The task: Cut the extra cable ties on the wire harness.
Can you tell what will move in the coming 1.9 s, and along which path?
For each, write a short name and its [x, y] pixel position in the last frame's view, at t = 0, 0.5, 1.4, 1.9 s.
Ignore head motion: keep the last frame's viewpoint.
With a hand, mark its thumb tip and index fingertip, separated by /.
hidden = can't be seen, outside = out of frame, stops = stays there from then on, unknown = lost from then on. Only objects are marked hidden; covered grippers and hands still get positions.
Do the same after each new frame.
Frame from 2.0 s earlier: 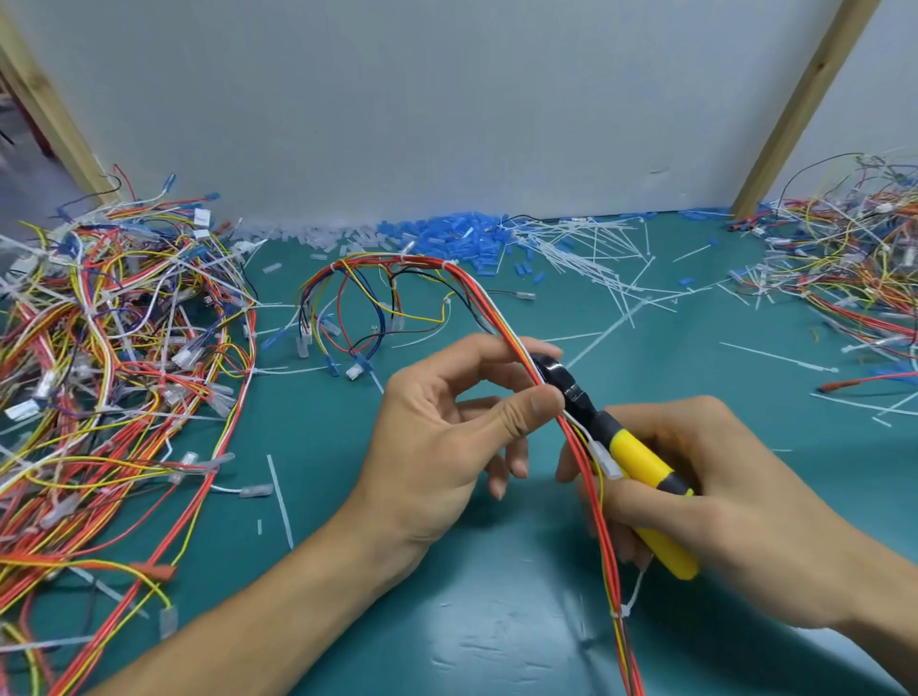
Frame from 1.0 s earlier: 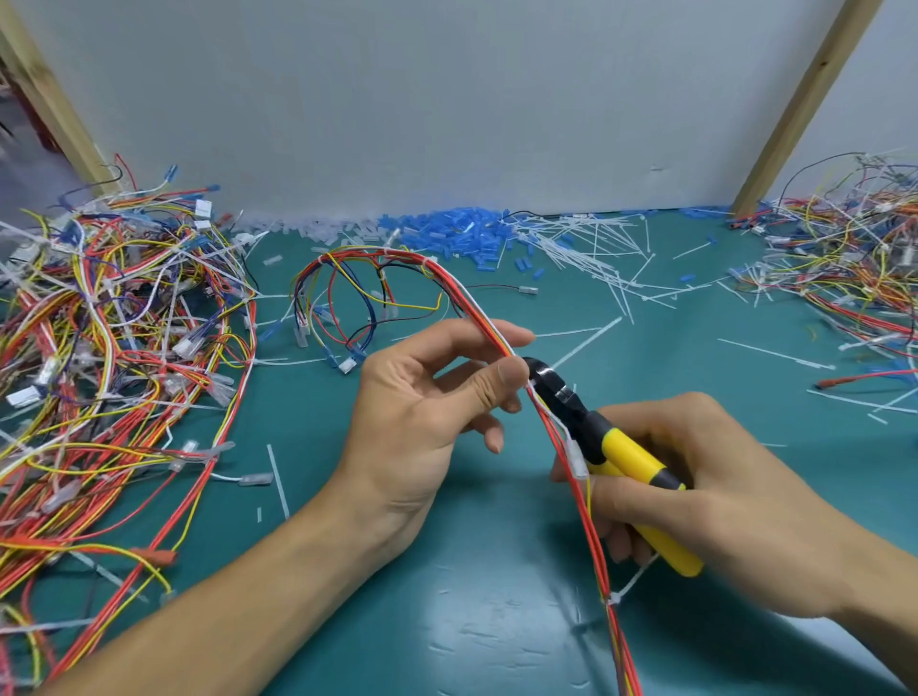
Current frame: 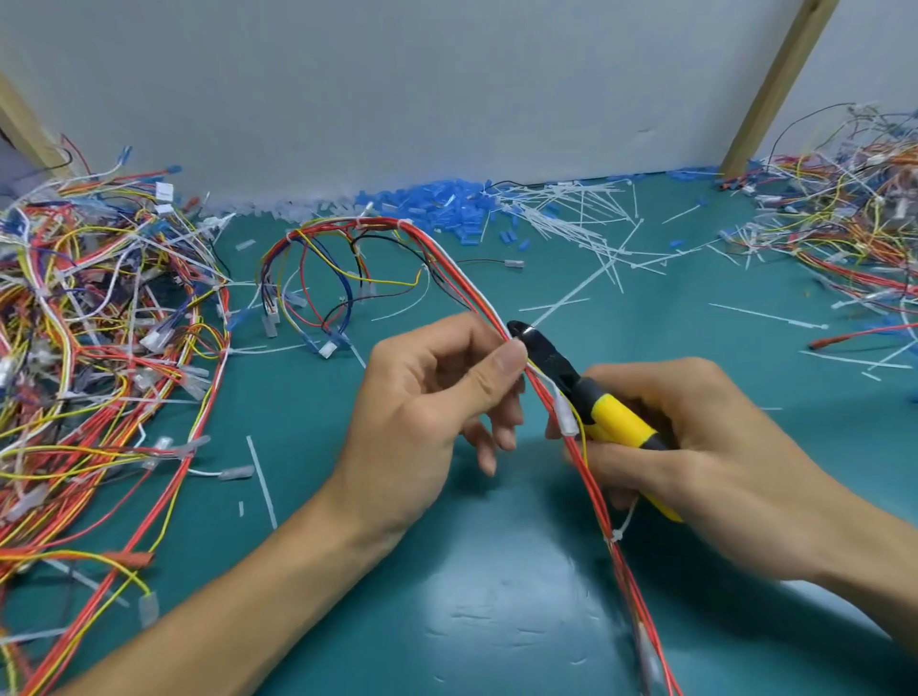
red, yellow and white wire harness: [493, 319] [483, 334] [458, 348] [467, 350]
yellow-handled cutting pliers: [588, 397] [584, 416] [595, 412] [607, 397]
left hand: [516, 354]/[509, 393] [505, 358]/[507, 406] [521, 357]/[526, 377] [534, 352]/[529, 374]
right hand: [577, 455]/[606, 451] [569, 463]/[626, 469] [608, 437]/[602, 428] [582, 421]/[603, 423]

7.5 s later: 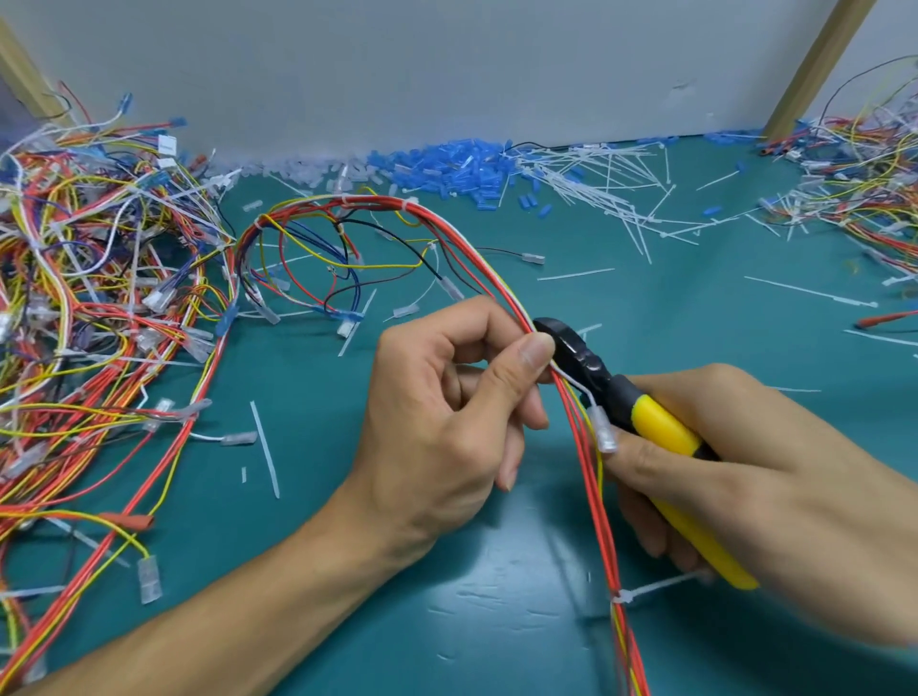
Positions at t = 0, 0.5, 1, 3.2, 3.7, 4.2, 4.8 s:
red, yellow and white wire harness: hidden hidden hidden [371, 209] [428, 180] [447, 184] [417, 191]

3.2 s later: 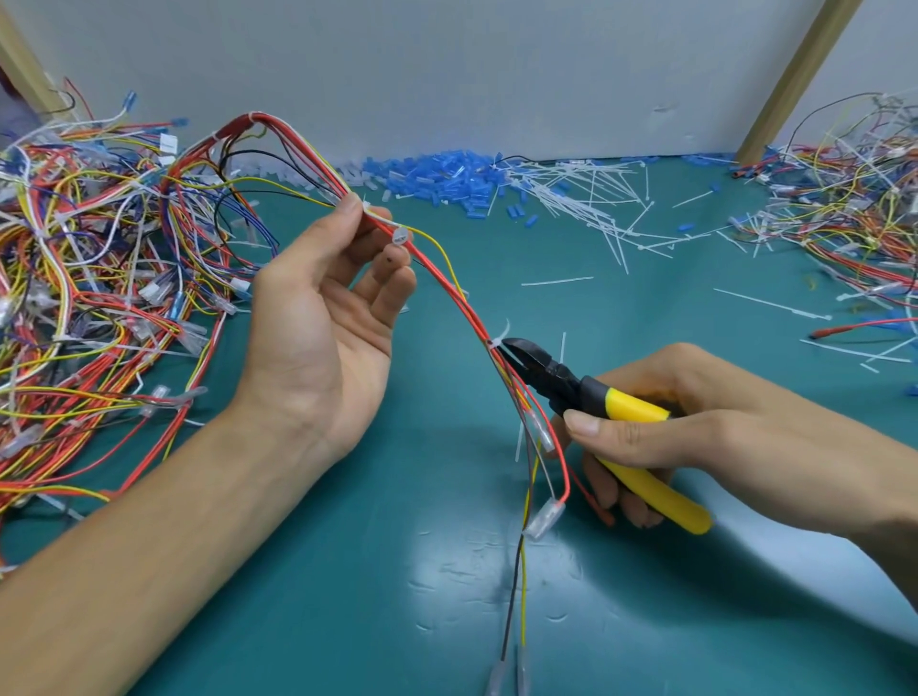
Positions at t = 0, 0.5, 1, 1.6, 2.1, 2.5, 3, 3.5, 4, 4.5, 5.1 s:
red, yellow and white wire harness: [366, 212] [418, 188] [436, 192] [408, 198] [399, 195] [401, 191] [394, 185] [396, 184] [402, 182] [398, 178] [412, 180]
left hand: [362, 205]/[376, 219] [513, 305]/[496, 346] [522, 327]/[520, 357] [524, 339]/[501, 291] [515, 325]/[493, 283] [514, 322]/[491, 280] [510, 316]/[485, 275] [512, 315]/[487, 275] [513, 325]/[492, 279] [516, 316]/[492, 278] [524, 319]/[503, 296]

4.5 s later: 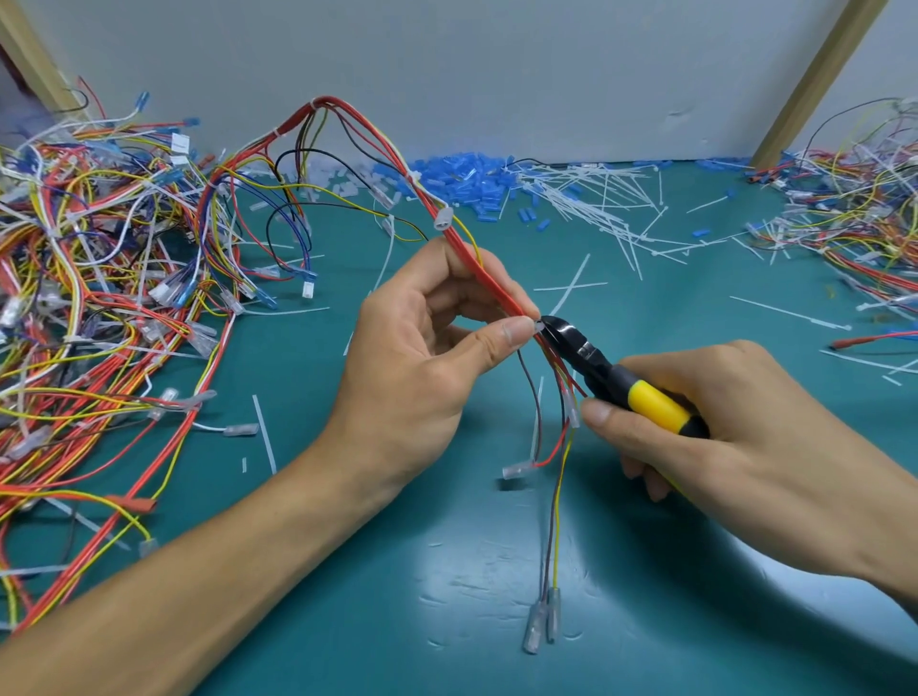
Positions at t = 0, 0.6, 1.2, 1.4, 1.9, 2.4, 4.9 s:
yellow-handled cutting pliers: [617, 385] [637, 381] [629, 380] [634, 376] [634, 377] [636, 376] hidden
left hand: [533, 324]/[510, 285] [542, 328]/[521, 303] [548, 331]/[527, 309] [550, 329]/[531, 310] [549, 331]/[529, 309] [552, 326]/[528, 306] [555, 328]/[526, 314]
right hand: [585, 411]/[653, 445] [588, 404]/[654, 435] [591, 396]/[638, 452] [593, 393]/[644, 457] [601, 394]/[646, 451] [599, 387]/[650, 446] unknown

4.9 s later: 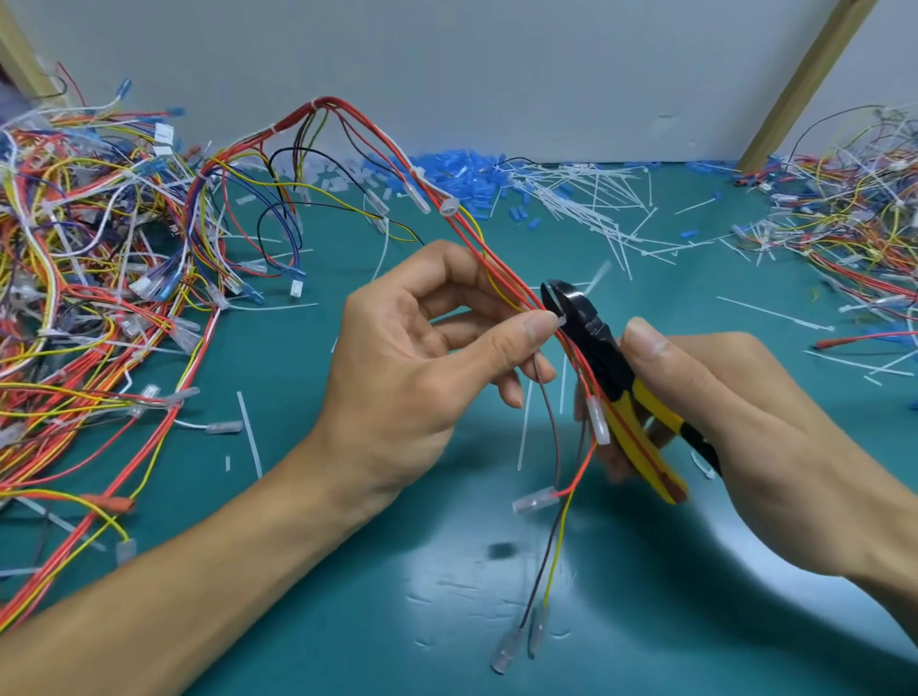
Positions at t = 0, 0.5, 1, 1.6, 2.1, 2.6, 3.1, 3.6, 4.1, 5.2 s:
red, yellow and white wire harness: [417, 178] [417, 179] [429, 190] [420, 181] [420, 173] hidden hidden hidden hidden [585, 290]
yellow-handled cutting pliers: hidden [611, 374] [627, 391] [612, 378] [602, 380] hidden hidden hidden hidden [669, 326]

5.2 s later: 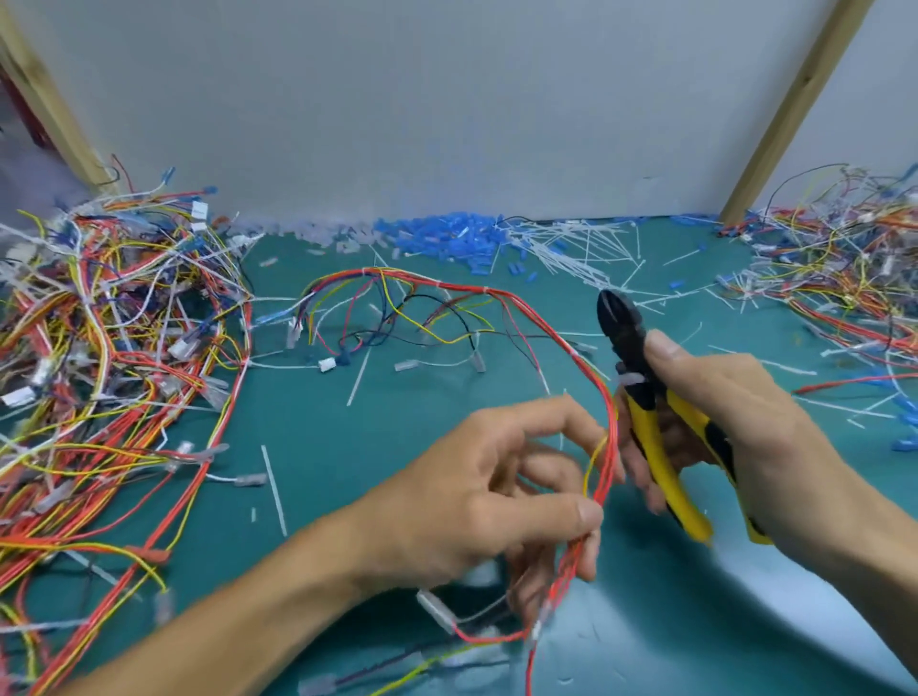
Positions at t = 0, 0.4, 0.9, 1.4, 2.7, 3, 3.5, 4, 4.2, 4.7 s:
red, yellow and white wire harness: [574, 354] [567, 329] [449, 429] [468, 423] [392, 448] [396, 443] [454, 480] [473, 511] [475, 514] [465, 501]
yellow-handled cutting pliers: [648, 386] [661, 375] [602, 527] [679, 358] [627, 387] [650, 372] [637, 382] [614, 401] [613, 416] [613, 442]
left hand: [590, 502]/[592, 473] [561, 444]/[565, 462] [476, 358]/[495, 318] [520, 388]/[546, 324] [455, 356]/[487, 314] [464, 359]/[491, 321] [517, 393]/[522, 380] [541, 419]/[534, 426] [547, 421]/[534, 425] [524, 398]/[521, 400]
right hand: [648, 335]/[637, 449] [588, 421]/[623, 434] [537, 524]/[580, 535] [632, 366]/[626, 387] [583, 450]/[598, 456] [610, 432]/[625, 434] [602, 420]/[606, 399] [616, 427]/[615, 398] [612, 431]/[616, 413] [584, 473]/[631, 501]

